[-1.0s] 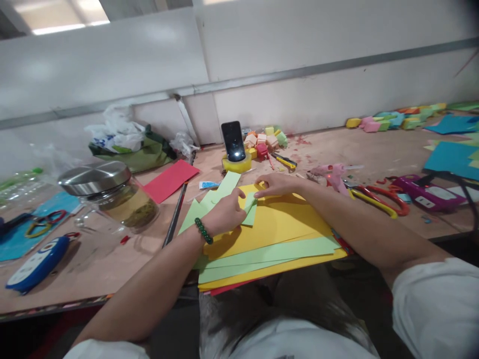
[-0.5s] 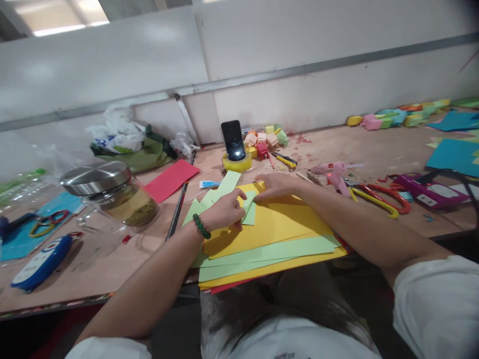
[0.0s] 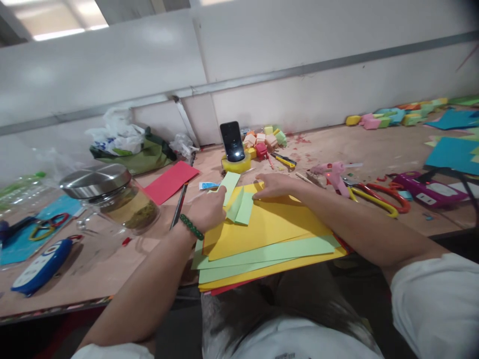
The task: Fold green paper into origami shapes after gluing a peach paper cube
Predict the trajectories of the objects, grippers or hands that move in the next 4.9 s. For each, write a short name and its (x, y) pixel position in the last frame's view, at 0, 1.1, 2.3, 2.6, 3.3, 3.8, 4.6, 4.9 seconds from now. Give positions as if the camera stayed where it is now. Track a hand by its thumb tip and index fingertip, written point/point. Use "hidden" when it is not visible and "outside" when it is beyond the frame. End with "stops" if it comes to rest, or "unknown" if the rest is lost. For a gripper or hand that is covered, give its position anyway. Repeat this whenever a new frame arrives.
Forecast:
light green origami paper: (241, 207) (244, 201) (241, 201) (241, 206) (242, 204) (241, 206) (250, 202) (251, 190)
left hand: (218, 206)/(226, 193) (242, 230)/(247, 225) (240, 235)/(242, 235) (242, 244)/(239, 242) (242, 234)/(240, 239) (236, 203)/(234, 180) (237, 196)/(230, 192) (239, 201)/(237, 199)
right hand: (253, 198)/(255, 180) (253, 211)/(241, 185) (252, 210)/(241, 186) (254, 195)/(253, 180) (252, 190)/(256, 188) (248, 193)/(253, 193) (249, 201)/(239, 181) (257, 186)/(251, 187)

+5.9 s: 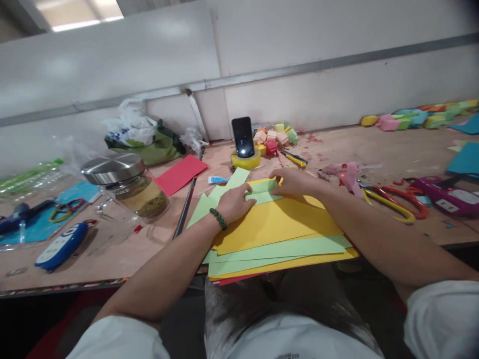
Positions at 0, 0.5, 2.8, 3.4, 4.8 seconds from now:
light green origami paper: (263, 191) (261, 192) (252, 182) (252, 183) (255, 170)
left hand: (254, 200)/(251, 194) (253, 203)/(245, 179) (250, 181)/(250, 179) (253, 188)/(250, 181) (251, 177)/(246, 176)
right hand: (271, 192)/(269, 181) (269, 200)/(265, 174) (258, 182)/(256, 179) (255, 184)/(254, 179) (260, 172)/(260, 173)

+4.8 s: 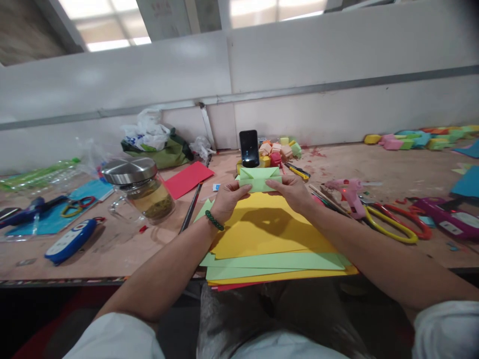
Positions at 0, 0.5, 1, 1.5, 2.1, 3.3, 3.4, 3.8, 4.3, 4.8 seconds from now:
light green origami paper: (260, 179) (258, 180) (257, 183) (258, 183) (258, 184) (257, 189) (258, 189) (257, 190) (262, 195) (263, 190)
left hand: (255, 186)/(250, 185) (254, 185)/(250, 186) (258, 188)/(253, 189) (258, 189)/(252, 188) (257, 188)/(253, 189) (242, 180)/(246, 183) (244, 180)/(247, 182) (252, 191)/(250, 188) (261, 198)/(258, 186) (259, 190)/(258, 189)
right hand: (264, 182)/(263, 183) (263, 187)/(270, 162) (262, 188)/(262, 184) (263, 188)/(263, 188) (264, 186)/(267, 191) (275, 194)/(267, 192) (274, 193)/(266, 192) (274, 196)/(267, 195) (260, 211)/(259, 208) (259, 206)/(264, 206)

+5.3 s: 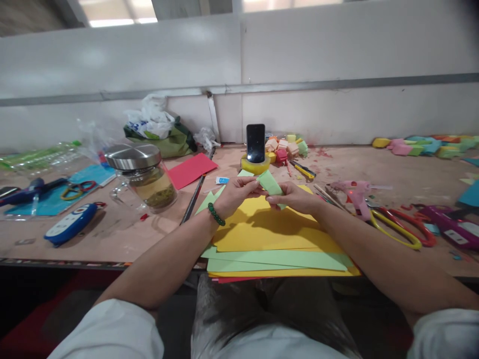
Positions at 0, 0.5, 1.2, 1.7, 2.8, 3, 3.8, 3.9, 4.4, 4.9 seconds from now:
light green origami paper: (270, 185) (270, 188) (270, 192) (270, 198) (270, 199) (270, 200) (268, 198) (269, 199) (274, 199) (271, 205)
left hand: (266, 183)/(268, 186) (266, 185)/(267, 186) (267, 182)/(266, 192) (268, 187)/(263, 197) (265, 192)/(262, 196) (266, 189)/(260, 196) (261, 188)/(257, 192) (263, 190)/(259, 195) (273, 187)/(261, 189) (274, 191)/(266, 195)
right hand: (265, 200)/(269, 203) (262, 205)/(269, 205) (268, 188)/(269, 205) (265, 196)/(266, 208) (261, 199)/(266, 209) (261, 202)/(267, 208) (267, 215)/(269, 213) (265, 212)/(266, 208) (266, 194)/(275, 192) (269, 187)/(271, 189)

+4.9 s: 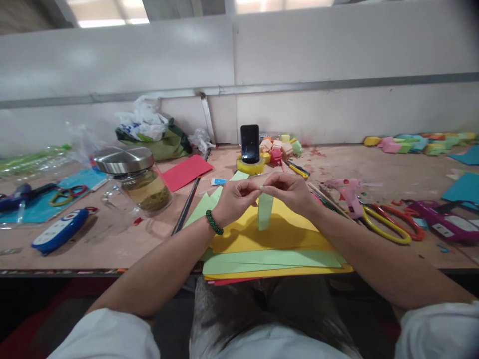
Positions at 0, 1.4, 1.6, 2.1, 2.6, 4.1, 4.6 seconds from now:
light green origami paper: (265, 205) (267, 197) stops
left hand: (268, 191)/(261, 196) (279, 216)/(273, 215) (273, 215)/(272, 218) (273, 198)/(264, 205) (274, 197)/(268, 208) (272, 197)/(270, 206) (276, 200)/(269, 211)
right hand: (262, 188)/(265, 190) (270, 172)/(275, 181) (272, 170)/(277, 178) (269, 173)/(274, 180) (265, 179)/(273, 185) (268, 176)/(277, 181) (268, 175)/(275, 181)

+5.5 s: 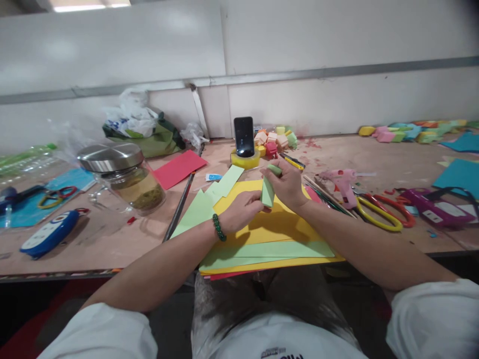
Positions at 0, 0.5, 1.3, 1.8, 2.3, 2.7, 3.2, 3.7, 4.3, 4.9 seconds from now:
light green origami paper: (268, 187) (266, 187) (265, 188) (265, 188) (265, 187) (266, 185) (265, 189) (262, 192) (257, 178) (253, 198)
left hand: (266, 205)/(269, 208) (270, 190)/(265, 205) (266, 189)/(269, 201) (266, 189)/(268, 201) (270, 197)/(267, 206) (266, 202)/(267, 206) (270, 193)/(262, 204) (269, 190)/(263, 202) (251, 183)/(249, 194) (252, 195)/(254, 196)
right hand: (262, 168)/(268, 174) (259, 168)/(268, 175) (260, 168)/(268, 174) (260, 168)/(268, 174) (261, 166)/(267, 173) (262, 163)/(270, 173) (260, 169)/(266, 177) (258, 172)/(266, 176) (264, 170)/(267, 172) (256, 184)/(266, 189)

